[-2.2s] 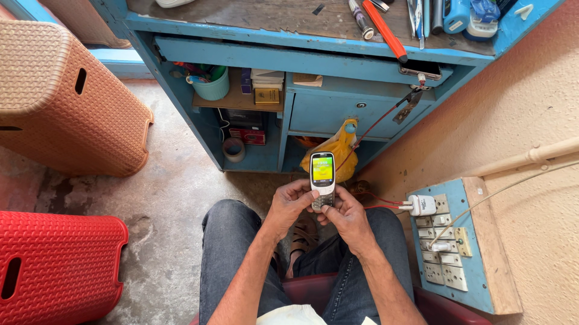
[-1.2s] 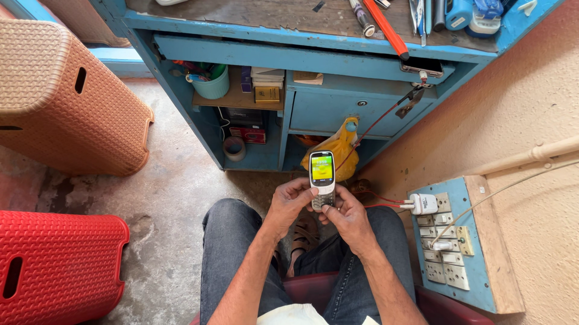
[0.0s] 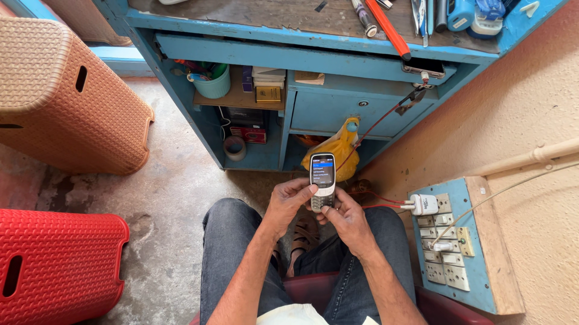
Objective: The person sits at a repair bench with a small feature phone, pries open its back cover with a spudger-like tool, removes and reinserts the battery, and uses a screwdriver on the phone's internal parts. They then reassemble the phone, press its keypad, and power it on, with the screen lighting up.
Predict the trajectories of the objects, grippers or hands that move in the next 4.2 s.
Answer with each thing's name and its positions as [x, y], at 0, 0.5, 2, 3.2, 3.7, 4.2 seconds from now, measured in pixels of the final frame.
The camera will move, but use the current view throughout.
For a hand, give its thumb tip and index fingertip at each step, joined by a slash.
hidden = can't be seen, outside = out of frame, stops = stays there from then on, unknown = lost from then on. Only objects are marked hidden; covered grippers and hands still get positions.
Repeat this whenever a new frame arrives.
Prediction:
right hand: [324, 207]/[320, 189] [336, 196]/[327, 191] [325, 208]/[321, 192] [322, 208]/[319, 196] [338, 197]/[331, 197] [338, 198]/[331, 198]

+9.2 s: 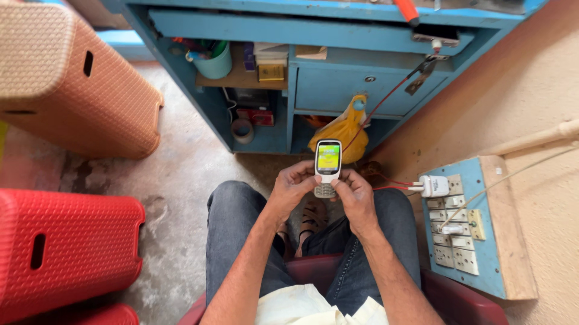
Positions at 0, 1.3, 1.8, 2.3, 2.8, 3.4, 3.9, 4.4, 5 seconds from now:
white feature phone: [327, 169] [313, 184] [317, 179] [318, 180] stops
left hand: [321, 177]/[326, 163] [309, 196]/[311, 175] [312, 191]/[313, 172] [308, 191]/[309, 172] [309, 194]/[308, 172] [308, 200]/[308, 173] [312, 202]/[310, 175] stops
right hand: [335, 180]/[330, 177] [321, 192]/[315, 190] [326, 187]/[319, 183] [326, 189]/[319, 184] [324, 193]/[319, 185] [320, 201]/[319, 187] [318, 202]/[318, 189] [323, 201]/[317, 186] [325, 202]/[321, 185]

